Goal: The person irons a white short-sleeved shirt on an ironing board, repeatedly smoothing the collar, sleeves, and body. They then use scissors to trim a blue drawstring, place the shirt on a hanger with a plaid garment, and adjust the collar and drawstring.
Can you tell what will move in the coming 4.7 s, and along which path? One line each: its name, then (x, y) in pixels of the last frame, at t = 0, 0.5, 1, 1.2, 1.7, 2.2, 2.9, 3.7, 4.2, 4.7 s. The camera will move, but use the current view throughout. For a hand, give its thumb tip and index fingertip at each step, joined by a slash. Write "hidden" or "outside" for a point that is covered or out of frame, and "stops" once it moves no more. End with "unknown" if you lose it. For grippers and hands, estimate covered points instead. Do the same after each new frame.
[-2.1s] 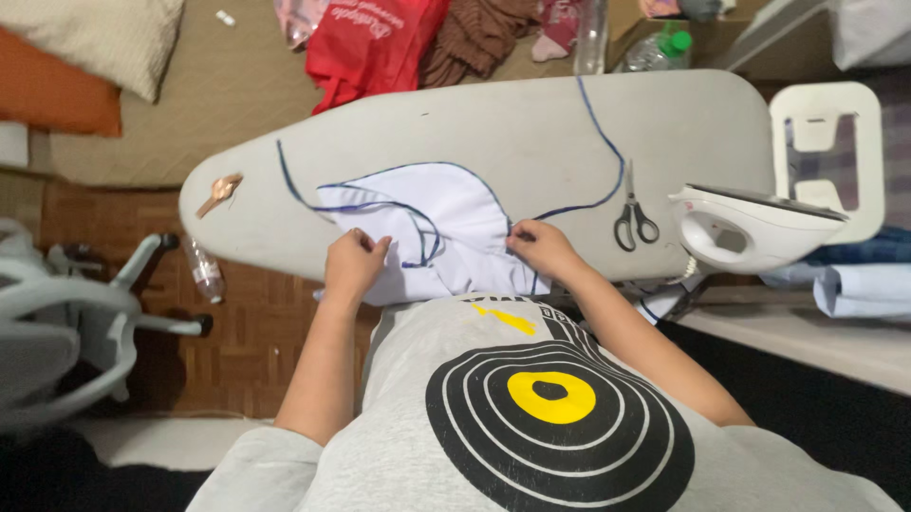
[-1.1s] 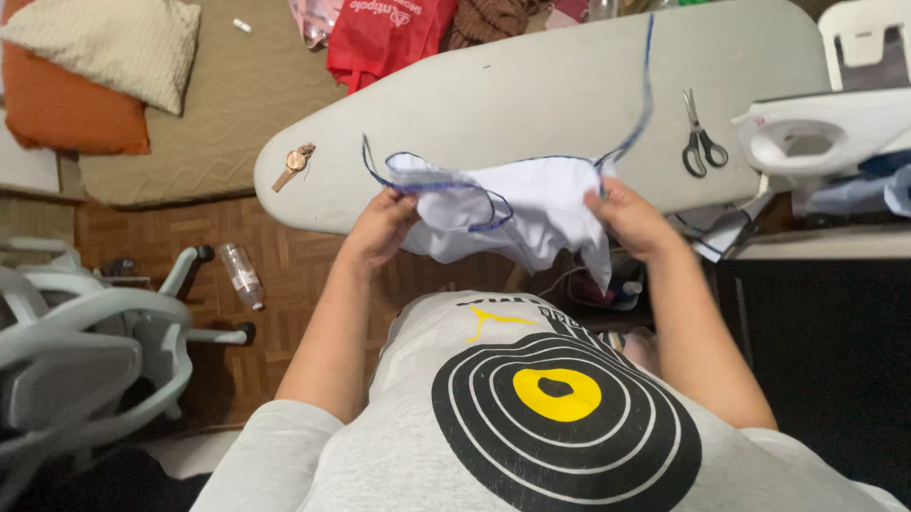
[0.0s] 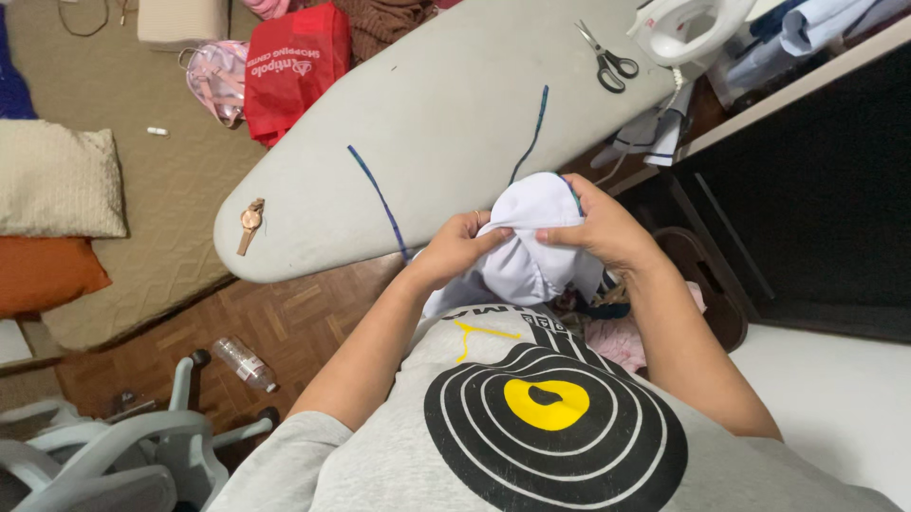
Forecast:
white short-sleeved shirt with blue trim: (527, 249) (554, 227) (654, 161) (676, 148) (663, 156) (657, 156) (658, 155) (656, 159) (644, 151) (626, 155)
black plastic hanger: hidden hidden hidden hidden (713, 94) (713, 94) (713, 94) (711, 100) (714, 98) (710, 118)
left hand: (508, 234)/(518, 231) (546, 225)/(551, 225) (654, 165)/(642, 165) (676, 155)/(662, 157) (659, 163)/(646, 167) (653, 165)/(641, 169) (652, 165)/(643, 167) (649, 168)/(638, 171) (638, 158)/(629, 165) (616, 151)/(614, 156)
right hand: (540, 229)/(540, 188) (602, 187)/(586, 192) (697, 166)/(691, 163) (697, 147)/(698, 140) (671, 139)/(668, 136) (691, 142)/(693, 141) (724, 120)/(719, 135) (712, 81)/(711, 81) (721, 67)/(728, 69) (724, 61)/(731, 63)

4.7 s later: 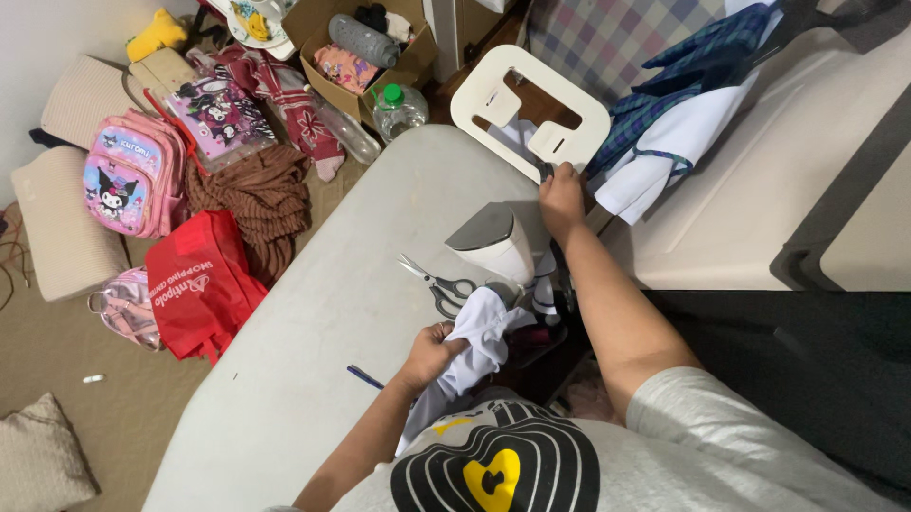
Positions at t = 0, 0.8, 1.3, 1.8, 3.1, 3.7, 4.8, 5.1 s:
white short-sleeved shirt with blue trim: (478, 338) (478, 342) (480, 342) (477, 340) outside outside outside outside
black plastic hanger: (555, 242) (557, 240) (559, 240) (572, 250) (540, 454) outside outside (292, 467)
blue-green plaid garment: hidden hidden hidden (558, 218) outside outside outside outside
left hand: (466, 344)/(469, 341) (464, 347)/(467, 343) (465, 342)/(466, 342) (463, 341)/(467, 338) (453, 481)/(436, 466) (458, 483)/(448, 466) outside/(390, 511) outside
right hand: (548, 177)/(556, 174) (543, 170)/(555, 175) (549, 160)/(554, 167) (581, 218)/(577, 224) (668, 442)/(635, 453) (588, 443)/(565, 462) (365, 436)/(383, 452) (232, 377)/(258, 387)

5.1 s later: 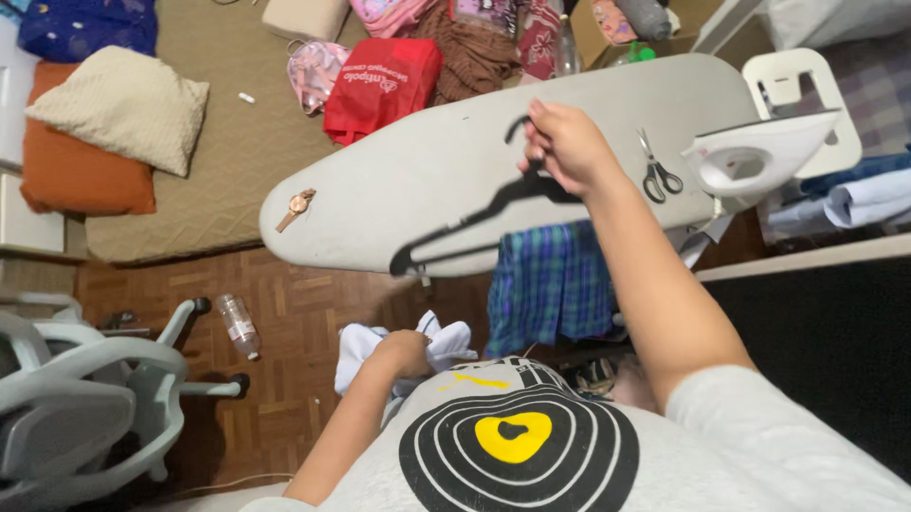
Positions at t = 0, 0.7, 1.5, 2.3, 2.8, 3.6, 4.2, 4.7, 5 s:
white short-sleeved shirt with blue trim: (427, 344) (465, 319) (506, 269) (430, 297) (389, 299) (361, 278) (421, 241) (443, 235) (439, 231)
black plastic hanger: (520, 192) (462, 129) (462, 129) (462, 129) (449, 120) (489, 249) (482, 278) (495, 268) (473, 284)
blue-green plaid garment: (549, 284) (487, 195) (487, 195) (487, 195) (483, 189) (523, 307) (463, 338) (469, 339) (452, 347)
left hand: (431, 377)/(424, 352) (462, 319)/(480, 293) (419, 280)/(410, 240) (384, 299)/(387, 294) (384, 315)/(381, 305) (358, 248)/(363, 248) (436, 272)/(427, 249) (461, 270)/(437, 219) (444, 266)/(452, 210)
right hand: (537, 102)/(536, 128) (495, 325)/(491, 302) (601, 261)/(610, 242) (559, 224)/(555, 220) (508, 175)/(528, 120) (588, 315)/(590, 269) (503, 342)/(531, 325) (510, 346)/(544, 330) (498, 376)/(523, 333)

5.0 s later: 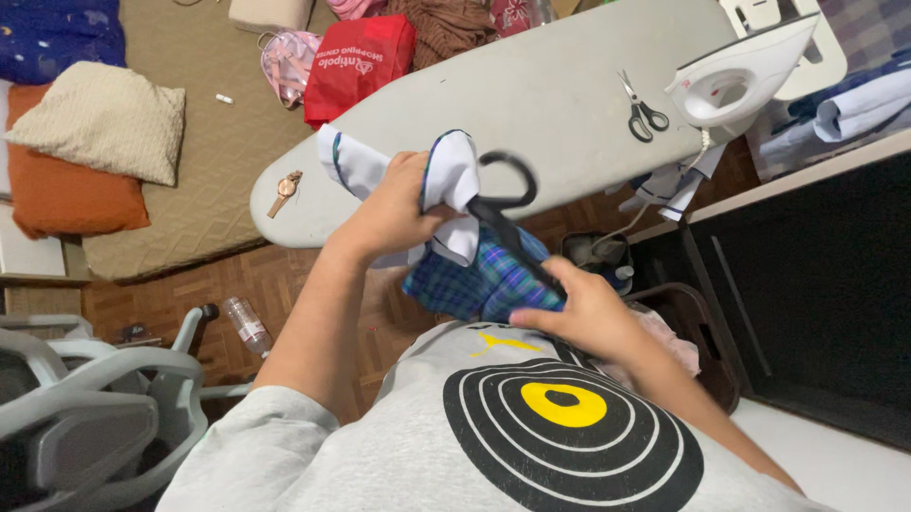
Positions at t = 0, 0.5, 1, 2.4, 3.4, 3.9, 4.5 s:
white short-sleeved shirt with blue trim: (444, 185) (430, 203) (450, 207) (578, 149) (501, 197) (547, 174) (619, 230)
black plastic hanger: (491, 216) (472, 275) (457, 264) (478, 156) (579, 169) (626, 127) (635, 150)
blue-green plaid garment: (481, 277) (521, 290) (527, 271) (551, 223) (552, 242) (594, 199) (565, 252)
left hand: (453, 219)/(454, 162) (430, 242)/(435, 174) (422, 237)/(413, 180) (447, 190)/(433, 170) (447, 160)/(439, 168) (550, 208)/(537, 207) (610, 230)/(599, 210)
right hand: (521, 321)/(539, 277) (500, 265)/(489, 252) (564, 199)/(562, 185) (689, 209)/(691, 192) (675, 220)/(663, 196) (677, 214)/(690, 197) (686, 230)/(705, 211)

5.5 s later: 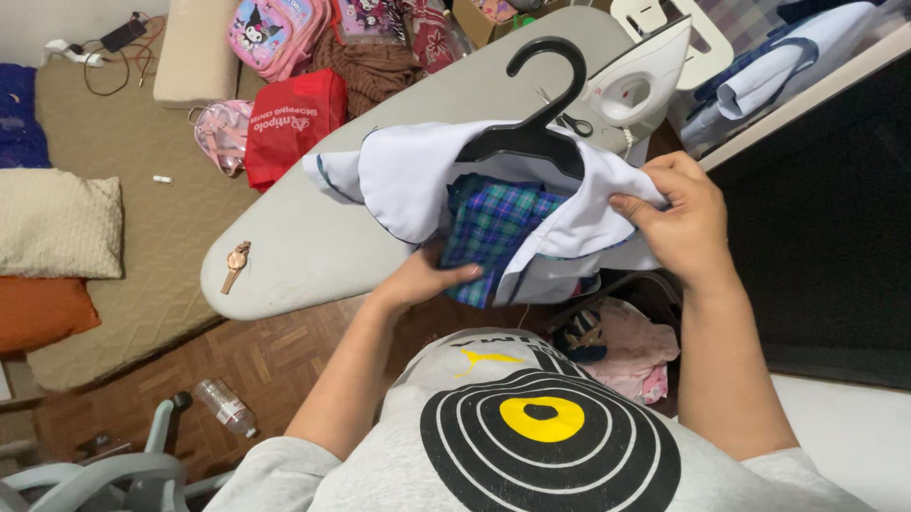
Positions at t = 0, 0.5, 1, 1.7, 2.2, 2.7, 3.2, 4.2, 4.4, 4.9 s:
white short-sleeved shirt with blue trim: (541, 228) (522, 211) (485, 213) (472, 220) (471, 208) (467, 230) (491, 250) (418, 182) (414, 192) (397, 192)
black plastic hanger: (524, 139) (517, 119) (510, 115) (500, 118) (513, 101) (489, 136) (480, 184) (335, 123) (346, 126) (341, 108)
blue-green plaid garment: (495, 228) (476, 203) (498, 184) (478, 190) (483, 184) (482, 202) (490, 236) (359, 147) (373, 156) (363, 138)
left hand: (476, 273)/(459, 240) (432, 221)/(409, 196) (474, 281)/(462, 235) (449, 273)/(414, 237) (457, 321)/(468, 289) (333, 225)/(252, 191) (447, 215)/(424, 201) (314, 145)/(295, 147) (320, 144)/(300, 142) (318, 123)/(287, 112)
right hand: (610, 204)/(624, 182) (603, 184)/(613, 161) (586, 176)/(601, 152) (572, 187)/(579, 166) (580, 179)/(591, 164) (574, 187)/(579, 166) (584, 222)/(591, 192) (529, 86)/(527, 80) (523, 67)/(521, 73) (458, 79)/(463, 65)

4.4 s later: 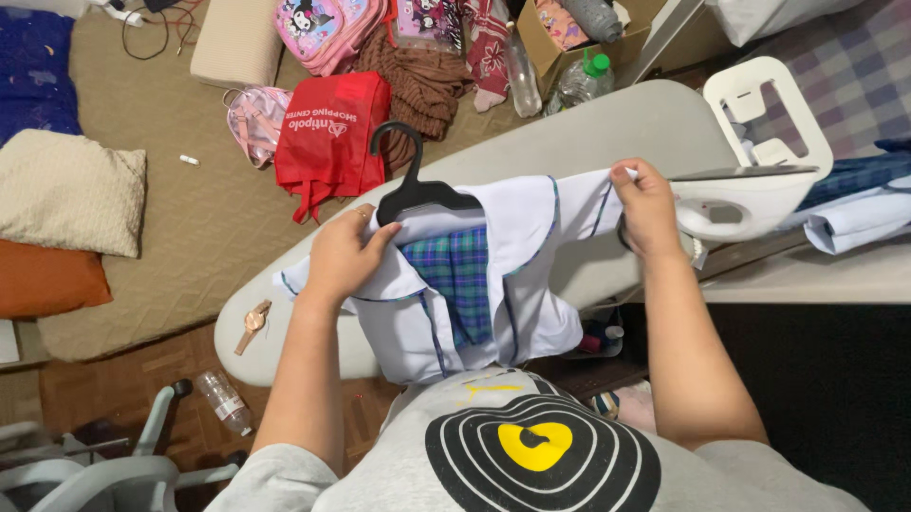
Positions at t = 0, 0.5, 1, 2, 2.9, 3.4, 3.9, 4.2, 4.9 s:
white short-sleeved shirt with blue trim: (477, 282) (455, 264) (442, 253) (444, 258) (442, 258) (446, 261) (448, 259) (447, 260) (456, 260)
black plastic hanger: (417, 192) (410, 159) (412, 166) stops
blue-green plaid garment: (454, 273) (438, 226) (428, 218) stops
left hand: (395, 227)/(373, 216) (389, 184)/(360, 169) (442, 300)/(422, 283) (440, 274)/(434, 272) (447, 277)/(444, 269) (448, 273)/(447, 275) (454, 281)/(449, 277) (444, 270)/(447, 270) (416, 289)/(376, 280)
right hand: (614, 168)/(609, 170) (538, 154)/(547, 141) (475, 278)/(472, 265) (458, 268)/(463, 269) (451, 266)/(454, 267) (455, 271)/(451, 279) (460, 268)/(456, 274) (458, 272)/(455, 275) (525, 189)/(529, 176)

